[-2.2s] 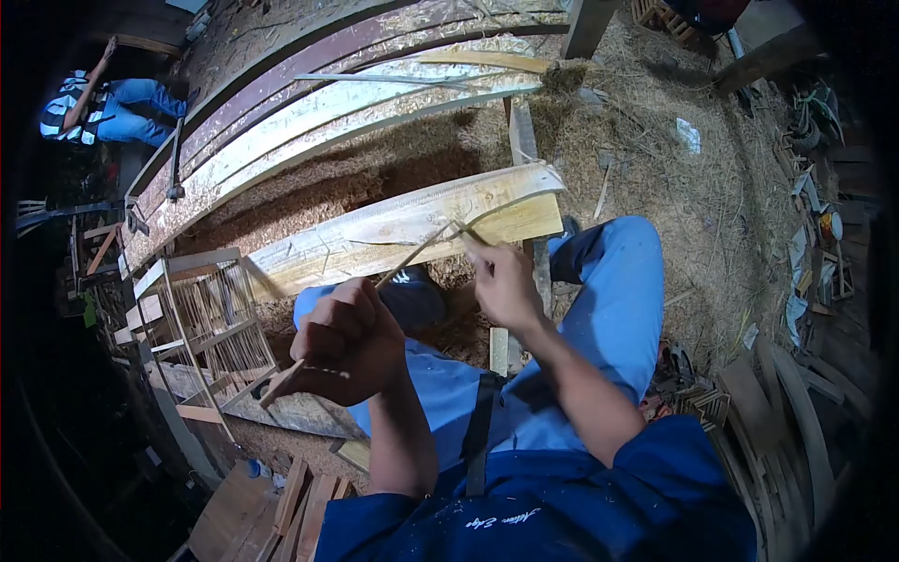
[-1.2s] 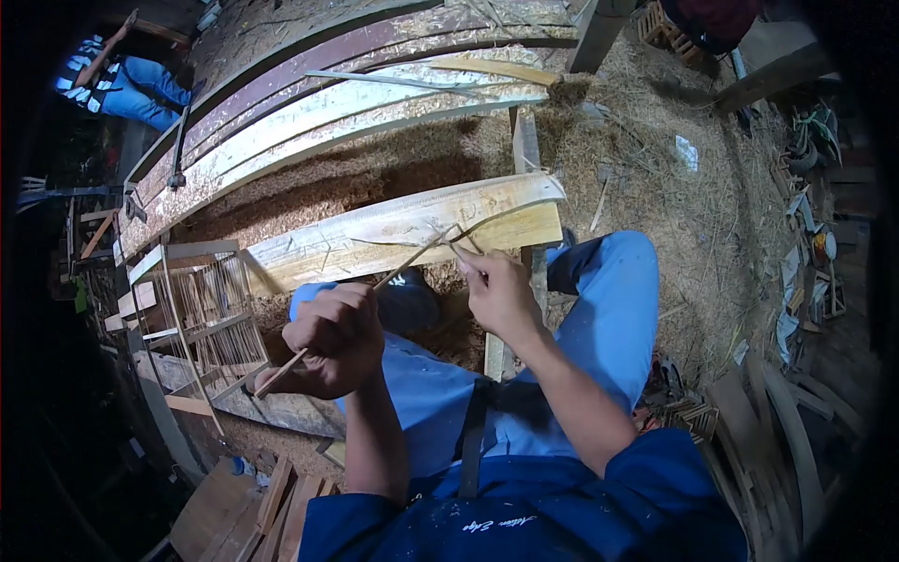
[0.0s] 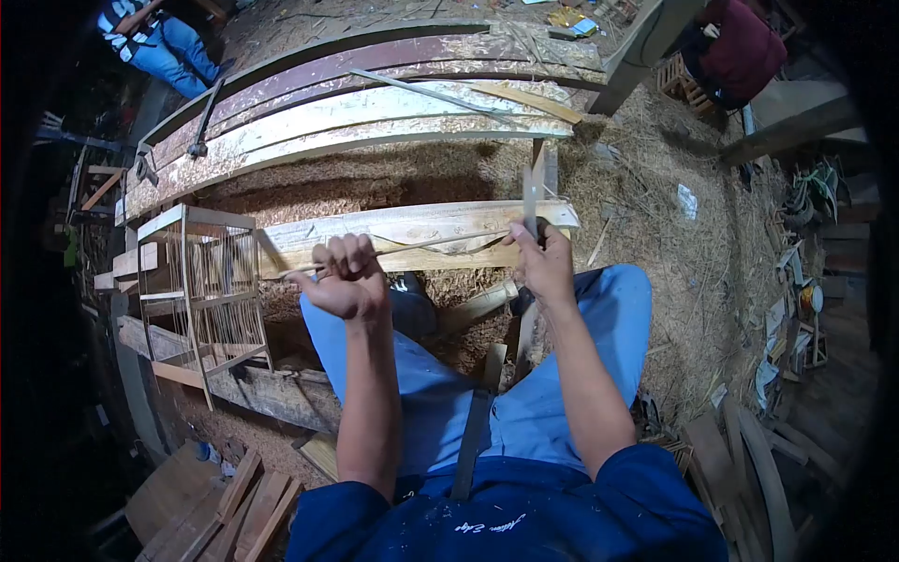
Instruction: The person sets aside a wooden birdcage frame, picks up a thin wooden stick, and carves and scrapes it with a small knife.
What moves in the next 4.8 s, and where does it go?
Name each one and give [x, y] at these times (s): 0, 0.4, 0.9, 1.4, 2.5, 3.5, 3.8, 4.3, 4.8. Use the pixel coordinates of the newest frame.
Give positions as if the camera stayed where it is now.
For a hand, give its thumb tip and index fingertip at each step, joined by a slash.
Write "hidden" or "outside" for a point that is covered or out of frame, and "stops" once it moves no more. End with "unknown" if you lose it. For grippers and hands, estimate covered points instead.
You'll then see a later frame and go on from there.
thin wooden stick: [393, 250] [445, 232] [444, 231] [431, 229] hidden [436, 225] stops
small knife: [530, 214] [543, 214] [505, 208] [477, 230] [489, 235] stops
wooden birdcage frame: [202, 295] [202, 295] [202, 295] [202, 295] [202, 295] [175, 272] [277, 114] [498, 44] [492, 60]
left hand: [278, 276]/[326, 275] [358, 232]/[367, 236] [374, 236]/[383, 249] [373, 244]/[386, 258] [223, 423]/[226, 423] [158, 365]/[155, 357] [179, 217]/[172, 193] [382, 37]/[379, 23] [358, 50]/[343, 37]
right hand: [511, 227]/[507, 236] [528, 215]/[531, 217] [512, 229]/[519, 200] [483, 246]/[488, 221] [208, 337]/[181, 316] [171, 209]/[172, 188] [357, 66]/[372, 39] [608, 65]/[619, 56] [594, 88]/[622, 63]

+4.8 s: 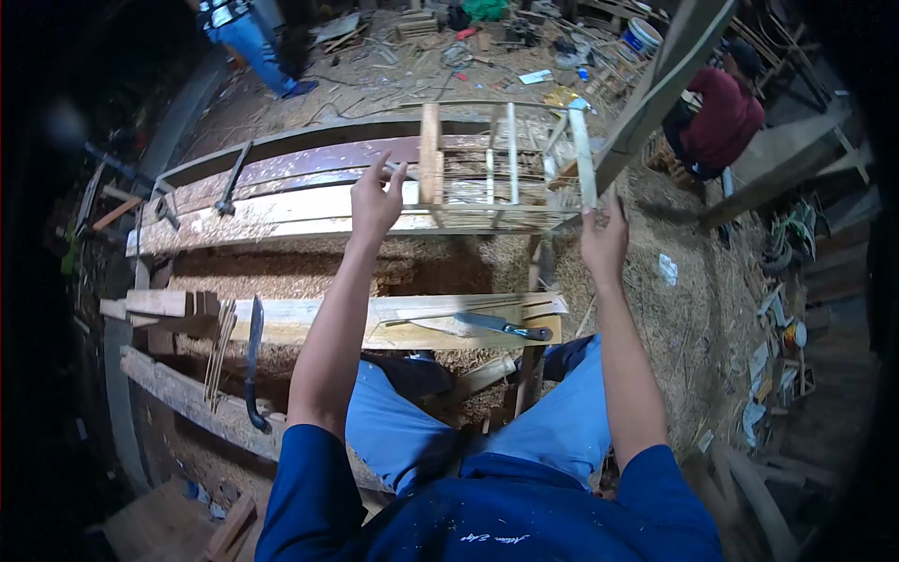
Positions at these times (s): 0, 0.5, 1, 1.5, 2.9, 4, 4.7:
machete with a dark handle: [253, 362] [253, 362] [257, 351] [238, 340] [197, 211] [206, 206] [206, 206]
left hand: [405, 168]/[390, 151] [228, 342]/[217, 334] [253, 389]/[236, 385] [224, 388]/[210, 377] [184, 237]/[179, 235] [221, 226]/[206, 222] [456, 293]/[450, 271]
right hand: [584, 209]/[608, 185] [308, 297]/[291, 257] [258, 344]/[245, 323] [245, 312]/[223, 298] [209, 184]/[204, 173] [242, 195]/[244, 170] [491, 301]/[485, 268]

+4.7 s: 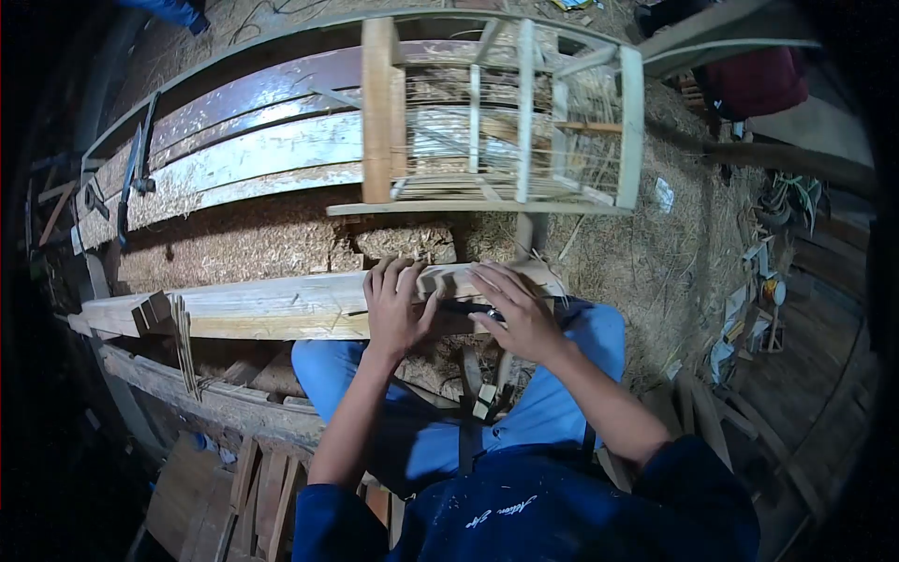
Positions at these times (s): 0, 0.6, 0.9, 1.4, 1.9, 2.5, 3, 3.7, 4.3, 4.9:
thin wooden stick: [432, 261] [432, 261] [432, 261] [429, 263] [424, 295] [439, 324] [439, 342] [440, 348] stops
small knife: [475, 309] [480, 304] [488, 302] [512, 294] [522, 283] [495, 309] [483, 317] [479, 314] stops
left hand: [430, 292]/[420, 266] [458, 305]/[460, 299] [449, 300]/[453, 293] [442, 303]/[445, 297] [454, 339]/[458, 324] [471, 359]/[468, 339] [466, 369]/[464, 346] [463, 368]/[461, 350] stops
right hand: [476, 319]/[469, 276] [502, 332]/[502, 317] [520, 333]/[519, 321] [542, 327]/[543, 317] [546, 332]/[549, 317] [515, 352]/[511, 332] [505, 359]/[495, 341] [503, 349]/[491, 332] [506, 347]/[491, 326] [500, 355]/[483, 337]

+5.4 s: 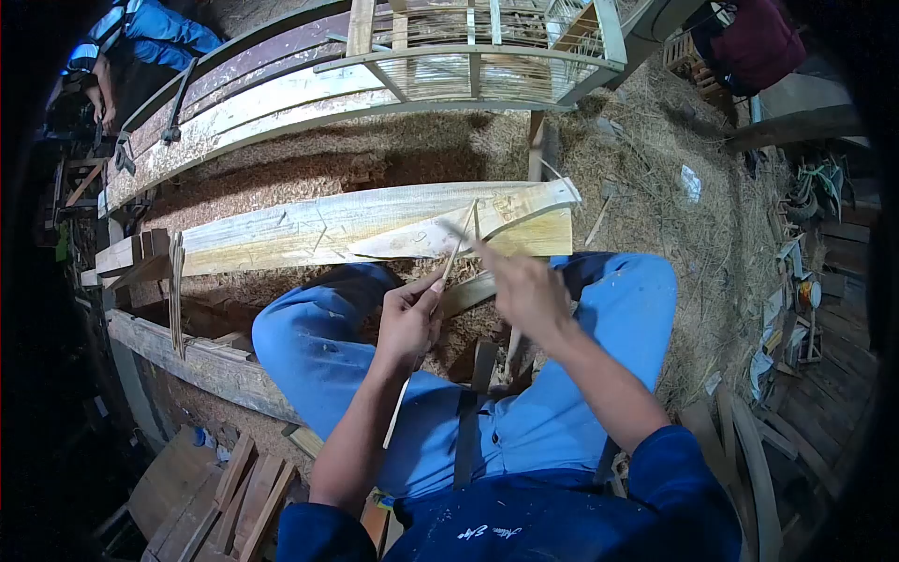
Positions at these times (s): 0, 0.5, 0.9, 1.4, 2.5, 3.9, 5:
thin wooden stick: [435, 306] [435, 307] [436, 307] [432, 312] [377, 299] [392, 298] [389, 309]
small knife: [469, 240] [468, 242] [479, 234] [478, 233] [480, 263] [491, 244] [480, 267]
left hand: [442, 283]/[451, 269] [445, 283]/[451, 270] [445, 285]/[449, 268] [441, 291]/[447, 273] [420, 272]/[431, 267] [434, 260]/[442, 252] [426, 269]/[432, 262]
right hand: [505, 275]/[481, 242] [506, 274]/[481, 244] [509, 265]/[486, 233] [508, 266]/[488, 236] [490, 293]/[485, 258] [508, 281]/[490, 241] [493, 284]/[479, 245]

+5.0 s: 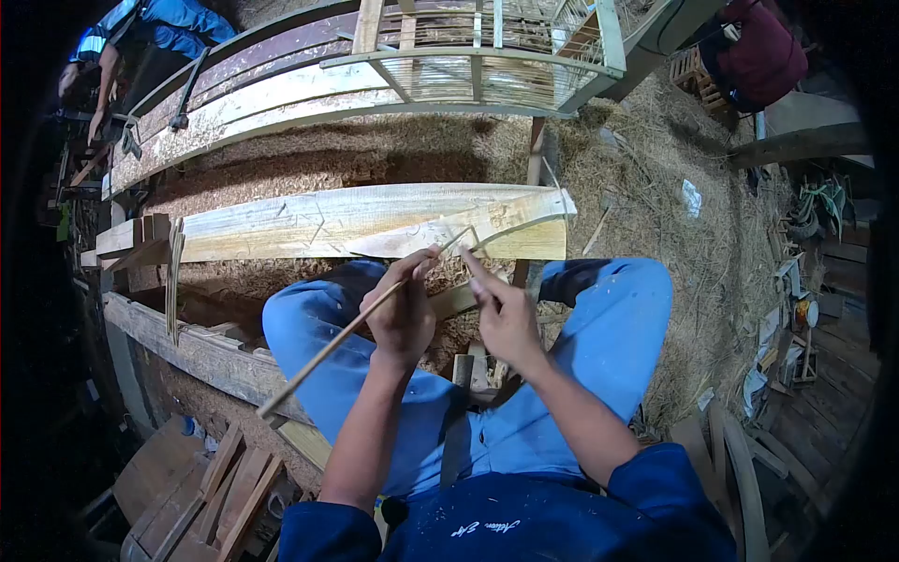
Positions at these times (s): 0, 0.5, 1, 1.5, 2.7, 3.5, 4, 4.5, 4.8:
thin wooden stick: [379, 302] [352, 324] [312, 408] [315, 395] [335, 421] [330, 415] [345, 447] [333, 421] [346, 447]
small knife: [472, 267] [491, 236] [396, 217] [301, 266] [322, 370] [324, 359] [325, 348] [328, 363] [327, 351]
left hand: [418, 264]/[424, 259] [379, 307]/[395, 292] [269, 510]/[293, 440] [319, 386]/[310, 358] [323, 385]/[328, 376] [319, 373]/[321, 366] [336, 419]/[339, 408] [319, 386]/[325, 374] [337, 424]/[341, 411]
right hand: [484, 285]/[473, 245] [491, 240]/[475, 230] [372, 218]/[375, 218] [288, 292]/[291, 284] [346, 382]/[322, 365] [350, 369]/[324, 354] [351, 361]/[327, 345] [354, 372]/[329, 357] [353, 363]/[329, 348]

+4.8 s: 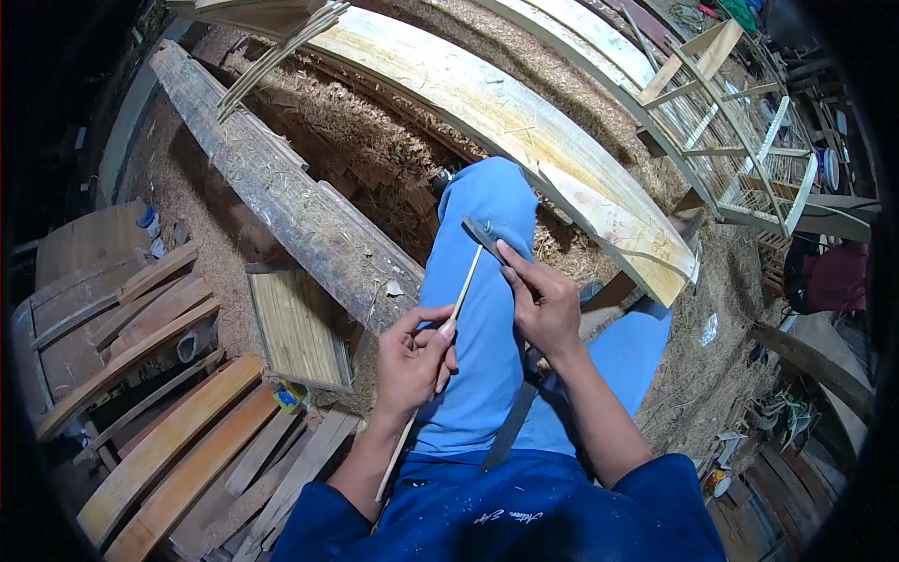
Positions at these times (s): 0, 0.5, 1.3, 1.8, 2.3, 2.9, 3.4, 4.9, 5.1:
thin wooden stick: [437, 357] [448, 300] [449, 307] [446, 329] [478, 297] [471, 292] [467, 312] [446, 356] [451, 319]
small knife: [490, 243] [481, 252] [477, 271] [534, 248] [501, 251] [487, 254] [500, 240] [492, 239] [480, 250]
left hand: [451, 326]/[456, 314] [467, 270]/[473, 255] [456, 302]/[460, 279] [444, 331]/[449, 306] [487, 282]/[490, 268] [479, 273]/[485, 265] [470, 308]/[473, 289] [452, 344]/[453, 324] [457, 311]/[461, 293]
right hand: [507, 274]/[503, 243] [500, 278]/[493, 248] [494, 294]/[487, 262] [525, 266]/[550, 218] [504, 270]/[529, 288] [488, 269]/[522, 284] [493, 261]/[522, 278] [493, 251]/[521, 278] [484, 261]/[513, 285]

